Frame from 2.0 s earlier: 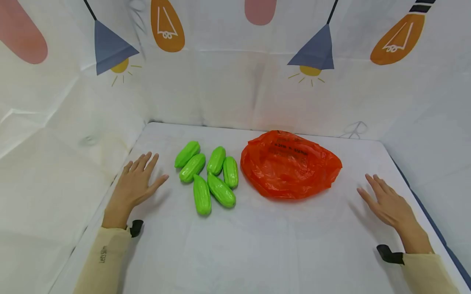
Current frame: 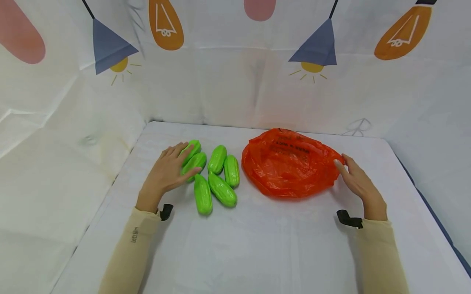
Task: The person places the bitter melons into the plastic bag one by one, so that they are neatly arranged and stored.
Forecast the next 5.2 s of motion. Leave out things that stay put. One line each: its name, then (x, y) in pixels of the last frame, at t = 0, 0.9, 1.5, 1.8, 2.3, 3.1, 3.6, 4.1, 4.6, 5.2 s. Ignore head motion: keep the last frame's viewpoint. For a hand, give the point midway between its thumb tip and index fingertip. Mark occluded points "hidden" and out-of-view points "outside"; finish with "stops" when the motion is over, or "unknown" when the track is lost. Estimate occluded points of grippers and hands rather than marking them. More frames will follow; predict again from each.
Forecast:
green bitter melon: (203, 194) (203, 194) (203, 194) (203, 196) (203, 193) (202, 190) (202, 191) (201, 181) (224, 171) (258, 167)
left hand: (196, 158) (202, 171) (203, 185) (204, 190) (208, 192) (205, 192) (205, 192) (205, 181) (229, 171) (264, 167)
right hand: (345, 159) (336, 164) stops

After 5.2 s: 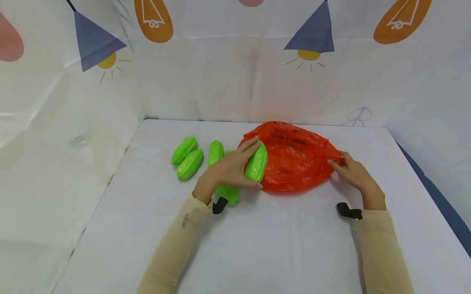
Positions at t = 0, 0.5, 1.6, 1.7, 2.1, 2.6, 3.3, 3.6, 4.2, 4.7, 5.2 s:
green bitter melon: (256, 163) (267, 164) (270, 167) (270, 167) (270, 166) (269, 163) stops
left hand: (262, 163) (273, 164) (276, 166) (276, 166) (276, 165) (274, 165) (272, 165) (273, 166) (263, 159) (224, 143) (199, 149)

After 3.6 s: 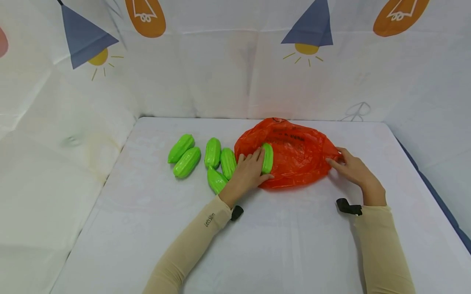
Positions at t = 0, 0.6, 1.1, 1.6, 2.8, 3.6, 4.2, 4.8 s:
green bitter melon: (180, 149) (180, 149) (180, 149) (180, 149) (182, 147) (184, 147) (184, 147) (194, 136)
left hand: (271, 163) (261, 157) (220, 141) (195, 148) (179, 145) (183, 149) (185, 150) (194, 139)

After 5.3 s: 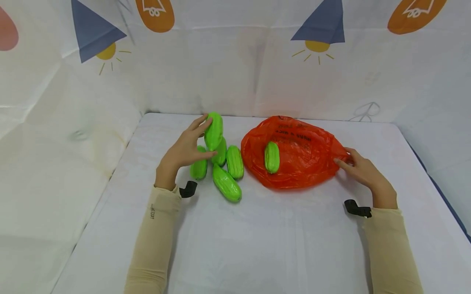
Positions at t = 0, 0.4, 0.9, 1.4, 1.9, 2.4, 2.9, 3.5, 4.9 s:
green bitter melon: (213, 131) (231, 131) (266, 127) (277, 134) (297, 148) (290, 157) (290, 159) (285, 160) (283, 157)
left hand: (214, 135) (232, 135) (268, 131) (281, 139) (301, 154) (297, 162) (296, 164) (293, 166) (289, 166)

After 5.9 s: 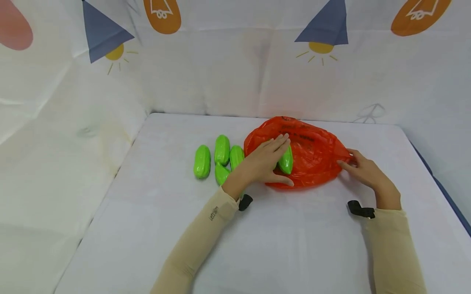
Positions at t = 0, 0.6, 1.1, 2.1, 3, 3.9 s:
green bitter melon: (222, 150) (222, 150) (222, 150) (221, 150) (222, 150) (226, 140)
left hand: (294, 162) (249, 138) (222, 145) (224, 151) (223, 150) (227, 139)

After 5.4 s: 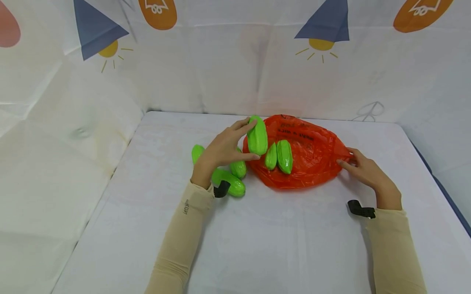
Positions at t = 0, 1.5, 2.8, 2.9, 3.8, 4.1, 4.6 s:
green bitter melon: (257, 136) (312, 147) (299, 160) stops
left hand: (260, 139) (317, 151) (304, 163) (304, 163) unknown

